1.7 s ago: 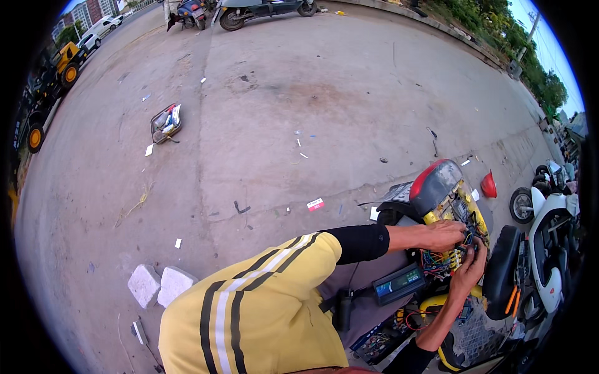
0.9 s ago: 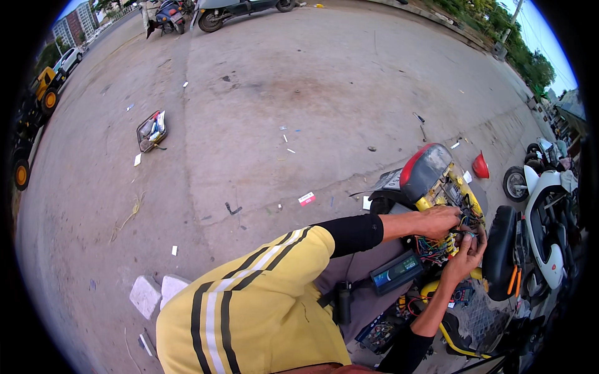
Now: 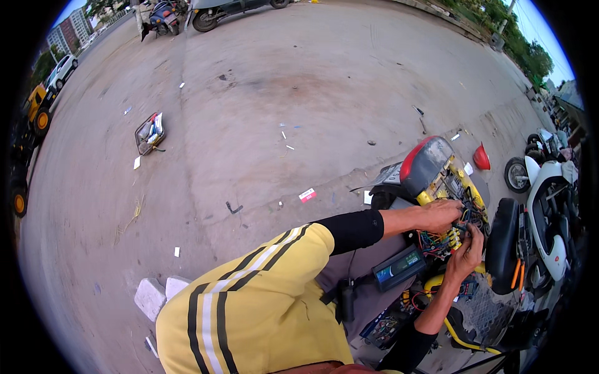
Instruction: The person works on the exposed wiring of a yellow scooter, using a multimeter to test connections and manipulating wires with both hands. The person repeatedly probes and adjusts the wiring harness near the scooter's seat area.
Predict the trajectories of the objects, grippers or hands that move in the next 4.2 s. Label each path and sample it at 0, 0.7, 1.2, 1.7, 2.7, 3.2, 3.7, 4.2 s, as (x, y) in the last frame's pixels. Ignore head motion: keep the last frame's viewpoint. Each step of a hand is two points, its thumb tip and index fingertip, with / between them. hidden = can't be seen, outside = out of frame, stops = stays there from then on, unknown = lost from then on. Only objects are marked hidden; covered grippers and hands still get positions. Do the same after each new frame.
yellow, blue and green wire bundle: (467, 219) (468, 224) (473, 222) (472, 221) (484, 232) (484, 232) (474, 221) (470, 220)
teal-handled screwdriver: hidden (461, 231) (462, 229) (462, 229) (449, 262) hidden hidden hidden
left hand: (449, 224)/(452, 222) (448, 228)/(450, 222) (445, 225)/(449, 218) (443, 223)/(449, 216) (425, 163)/(425, 156) (428, 171)/(431, 163) (438, 224)/(445, 215) (439, 221)/(444, 214)
right hand: (471, 235)/(472, 225) (473, 239)/(476, 231) (476, 234)/(477, 229) (473, 235)/(475, 228) (468, 250)/(469, 244) (458, 239)/(459, 234) (454, 220)/(455, 216) (451, 218)/(452, 215)

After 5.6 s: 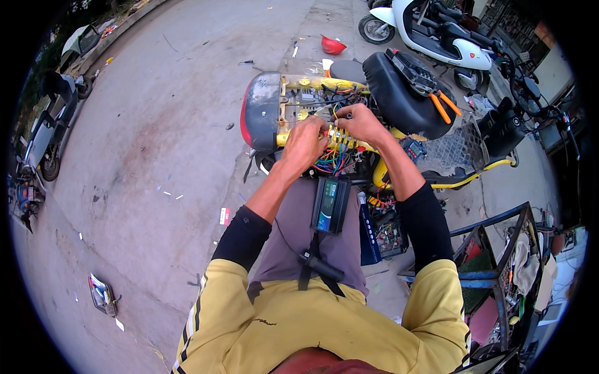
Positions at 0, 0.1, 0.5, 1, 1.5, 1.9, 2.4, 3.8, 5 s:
left hand: (325, 140)/(323, 128) (326, 139)/(324, 129) (326, 140)/(323, 129) (326, 139)/(321, 129) (326, 138)/(321, 128) (326, 138)/(321, 127) (318, 134)/(315, 131) outside (322, 142)/(318, 144)
right hand: (336, 124)/(334, 116) (335, 124)/(334, 116) (334, 124)/(334, 116) (332, 123)/(333, 116) (331, 123)/(333, 116) (333, 121)/(333, 115) (331, 118)/(331, 114) (328, 118)/(330, 114) (325, 118)/(327, 114)

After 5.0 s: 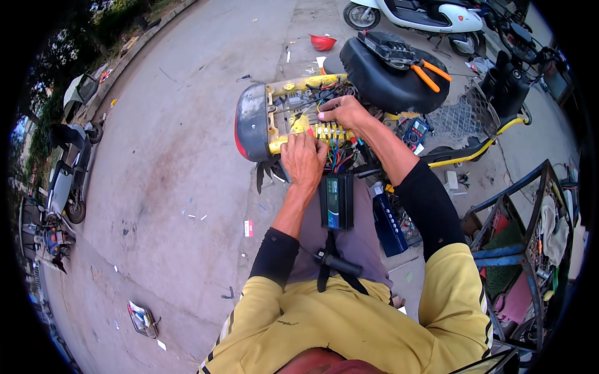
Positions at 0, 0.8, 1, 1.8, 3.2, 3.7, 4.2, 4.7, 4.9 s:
left hand: (317, 141)/(313, 144) (319, 142)/(315, 142) (318, 157)/(312, 153) (318, 135)/(314, 133) (318, 135)/(315, 129) (319, 134)/(320, 122) stops

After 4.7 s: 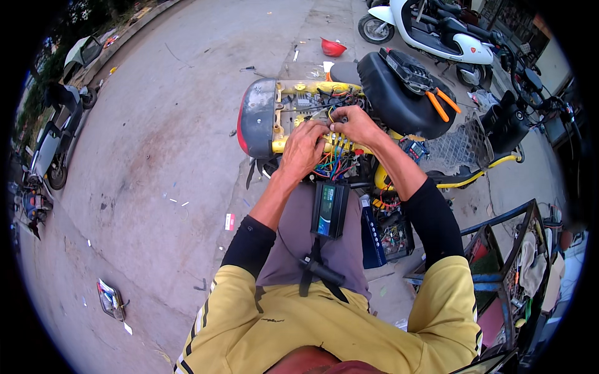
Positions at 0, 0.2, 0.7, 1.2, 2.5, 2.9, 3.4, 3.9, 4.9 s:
left hand: (323, 140)/(326, 131) (322, 140)/(325, 131) (322, 134)/(320, 127) (324, 136)/(319, 128) (319, 161)/(315, 154) (317, 159)/(308, 155) (317, 154)/(319, 154) (319, 158)/(315, 160) (313, 147)/(311, 144)
right hand: (331, 128)/(330, 122) (329, 130)/(329, 122) (330, 129)/(333, 119) (330, 127)/(338, 106) stops

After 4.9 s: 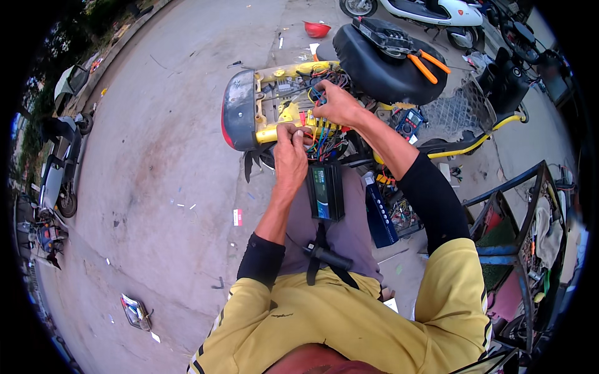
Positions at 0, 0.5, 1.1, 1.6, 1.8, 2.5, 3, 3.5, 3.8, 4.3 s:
yellow terminal block: (322, 123) (323, 123) (322, 124) (322, 124) (321, 125) (329, 125) (345, 121) (350, 124) (332, 129) (327, 129)
yellow, blue and green wire bundle: (316, 96) (316, 97) (316, 98) (316, 99) (315, 99) (322, 98) (340, 98) (343, 98) (335, 102) (327, 104)
left hand: (299, 131)/(297, 128) (305, 123)/(303, 122) (313, 132)/(310, 128) (312, 133)/(311, 130) (310, 138)/(309, 130) (290, 182)/(291, 172) (264, 227)/(264, 226) (283, 219)/(284, 215) (281, 225)/(282, 222) (268, 230)/(267, 229)
right hand: (314, 112)/(318, 88) (314, 114)/(317, 89) (315, 115)/(316, 91) (315, 116)/(315, 91) (314, 117)/(314, 92) (322, 114)/(323, 89) (335, 112)/(334, 89) (343, 118)/(344, 91) (330, 124)/(331, 97) (325, 123)/(327, 98)

